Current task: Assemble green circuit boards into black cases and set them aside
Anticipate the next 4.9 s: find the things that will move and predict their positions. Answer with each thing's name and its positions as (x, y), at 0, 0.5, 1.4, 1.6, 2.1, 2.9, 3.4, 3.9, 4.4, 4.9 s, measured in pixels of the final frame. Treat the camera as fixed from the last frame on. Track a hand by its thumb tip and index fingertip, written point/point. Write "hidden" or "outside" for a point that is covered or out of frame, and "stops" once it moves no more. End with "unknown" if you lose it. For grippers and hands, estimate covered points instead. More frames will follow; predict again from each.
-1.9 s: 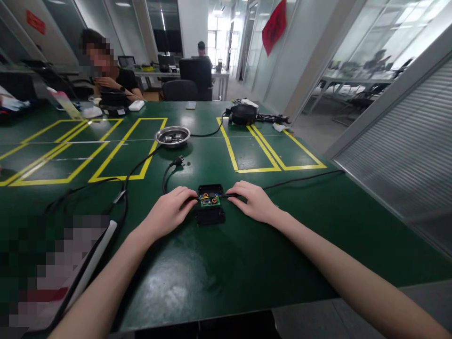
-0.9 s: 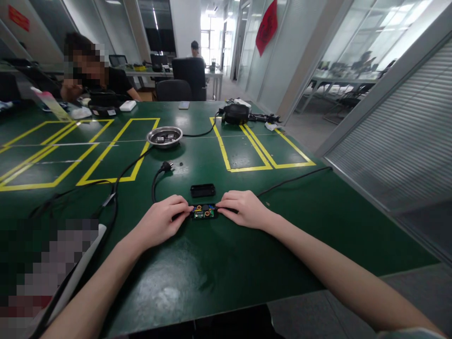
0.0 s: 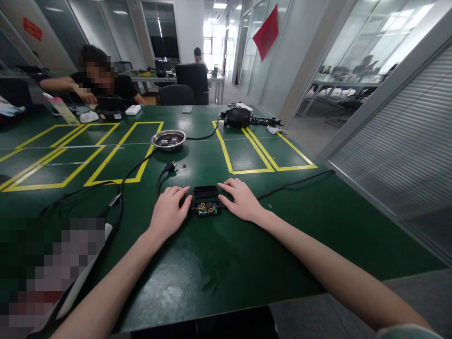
black case base: (206, 213) (206, 213) (206, 213) (210, 216) (209, 217) (207, 208) (209, 208) (207, 207) (210, 211) (295, 148)
black case lid: (206, 192) (206, 196) (207, 206) (210, 208) (210, 210) (207, 202) (209, 202) (208, 202) (210, 205) (296, 143)
left hand: (190, 197)/(192, 192) (196, 196)/(195, 196) (198, 205)/(197, 203) (199, 214)/(203, 208) (201, 219)/(203, 213) (204, 199)/(204, 202) (208, 209)/(205, 201) (207, 205)/(206, 201) (208, 209)/(207, 199) (201, 206)/(206, 194)
right hand: (219, 196)/(216, 190) (216, 194)/(214, 189) (218, 211)/(219, 206) (220, 218)/(218, 211) (216, 222)/(214, 211) (217, 210)/(208, 202) (213, 206)/(210, 201) (214, 205)/(205, 197) (212, 218)/(203, 200) (289, 148)/(292, 140)

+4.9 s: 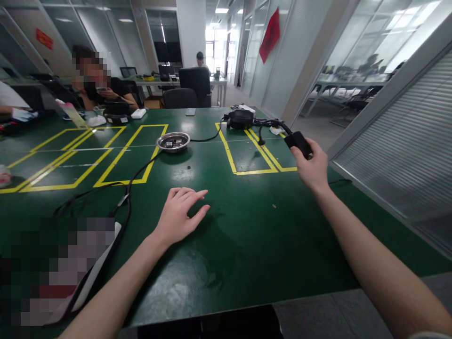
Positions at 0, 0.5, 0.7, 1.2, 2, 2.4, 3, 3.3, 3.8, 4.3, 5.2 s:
green circuit board with cables: hidden hidden hidden (296, 163) (296, 162) (274, 177) (217, 213) (222, 210) (223, 205) (210, 209) (210, 206)
black case base: (298, 148) (288, 164) (287, 164) (287, 165) (285, 165) (265, 181) (212, 222) (214, 224) (211, 222) (211, 223) (210, 220)
black case lid: (299, 143) (289, 161) (288, 160) (297, 160) (296, 158) (272, 171) (211, 204) (211, 202) (208, 197) stops
left hand: (206, 205)/(210, 194) (183, 189)/(187, 202) (186, 191)/(187, 203) (189, 193)/(190, 202) (191, 194)/(191, 205) (192, 195)/(192, 204) (206, 219)/(206, 208) (201, 218)/(207, 208) (201, 220)/(208, 198) (207, 229)/(208, 199) (206, 213)/(206, 198)
right hand: (292, 148)/(295, 140) (283, 165)/(285, 158) (288, 161)/(293, 156) (288, 163)/(292, 160) (286, 163)/(291, 159) unknown

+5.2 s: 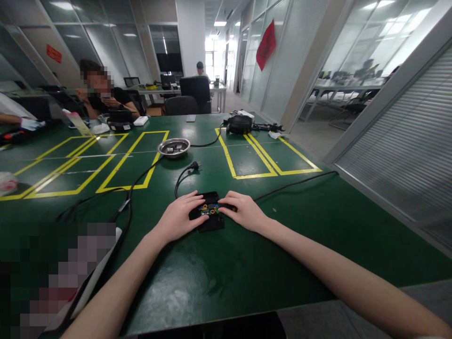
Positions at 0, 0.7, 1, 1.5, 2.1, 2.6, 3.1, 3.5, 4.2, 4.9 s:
green circuit board with cables: (210, 210) (208, 209) (208, 209) (208, 208) (210, 209) (210, 209) (213, 222) (213, 220) stops
left hand: (207, 217)/(206, 202) (197, 208)/(201, 209) (197, 208)/(200, 211) (196, 209)/(197, 210) (195, 210)/(199, 209) (194, 212)/(198, 213) (196, 223)/(198, 225) (195, 222)/(198, 224) (192, 221)/(195, 222) (194, 220)/(194, 225)
right hand: (219, 208)/(216, 206) (216, 229)/(217, 221) (217, 227)/(217, 219) (224, 205)/(220, 206) (226, 207)/(221, 208) (229, 206)/(223, 205) (230, 217)/(226, 218) (230, 216)/(225, 217) stops

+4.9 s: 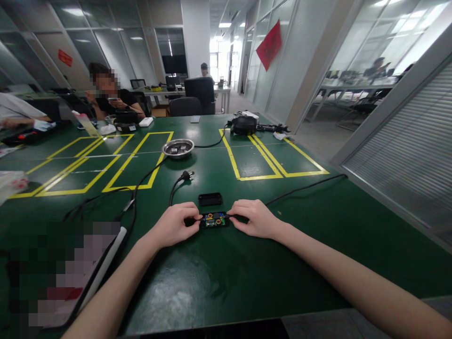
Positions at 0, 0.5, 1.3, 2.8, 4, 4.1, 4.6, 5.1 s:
black case lid: (210, 200) (210, 200) (210, 200) (214, 210) (219, 211) stops
left hand: (197, 221)/(198, 226) (197, 217)/(200, 221) (199, 204)/(204, 201) (200, 209)/(206, 208) (217, 217)/(219, 202) (215, 212)/(215, 203) (216, 221)/(212, 214) (219, 222)/(214, 219)
right hand: (230, 218)/(228, 219) (229, 215)/(227, 215) (226, 206)/(217, 202) (226, 214)/(226, 209) (222, 218)/(217, 204) (223, 219)/(216, 205) (219, 219)/(221, 219) (220, 218)/(219, 216)

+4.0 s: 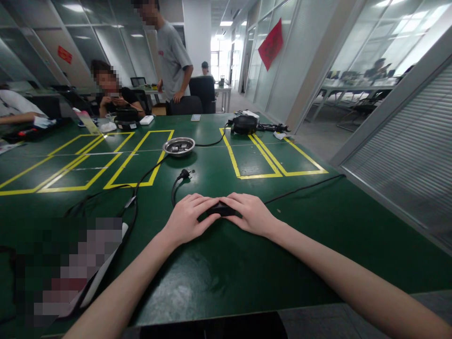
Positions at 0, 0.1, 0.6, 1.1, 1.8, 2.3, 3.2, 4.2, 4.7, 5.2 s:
black case base: (220, 214) (219, 215) (218, 216) (218, 217) (218, 218) (220, 218) (245, 178) (308, 160) (292, 167) (291, 170)
black case lid: (220, 208) (217, 209) (218, 211) (218, 211) (218, 212) (220, 212) (246, 174) (309, 156) (295, 165) (301, 165)
left hand: (217, 214)/(219, 199) (215, 209)/(215, 200) (216, 218)/(212, 211) (219, 219)/(214, 216) (218, 221)/(215, 213) (216, 217)/(214, 211) (200, 200)/(205, 194) (207, 208)/(207, 212) (207, 209)/(210, 211) (208, 209)/(212, 211)
right hand: (222, 215)/(217, 202) (223, 216)/(216, 202) (219, 216)/(221, 216) (221, 215)/(219, 213) (220, 220)/(215, 209) (221, 227)/(210, 206) (244, 181)/(240, 165) (301, 161)/(312, 152) (293, 165)/(298, 166) (306, 164)/(310, 164)

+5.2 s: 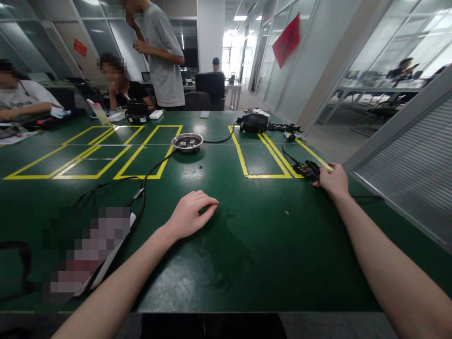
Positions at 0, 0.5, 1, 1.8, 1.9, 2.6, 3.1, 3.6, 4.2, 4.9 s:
green circuit board with cables: (305, 169) (316, 166) (289, 180) (231, 212) (229, 217) (238, 205) (225, 209) stops
black case base: (301, 171) (303, 171) (284, 186) (229, 227) (230, 233) (227, 232) (227, 233) (227, 226) stops
black case lid: (313, 167) (312, 162) (285, 173) (224, 197) (219, 210) (222, 199) (225, 196) (224, 199) stops
left hand: (215, 205)/(218, 207) (214, 205)/(218, 207) (215, 205)/(218, 207) (219, 215)/(223, 204) (221, 223)/(224, 209) (220, 224)/(225, 201) (223, 224)/(228, 204) (220, 216)/(223, 205) (210, 210)/(210, 212) (209, 207)/(210, 211)

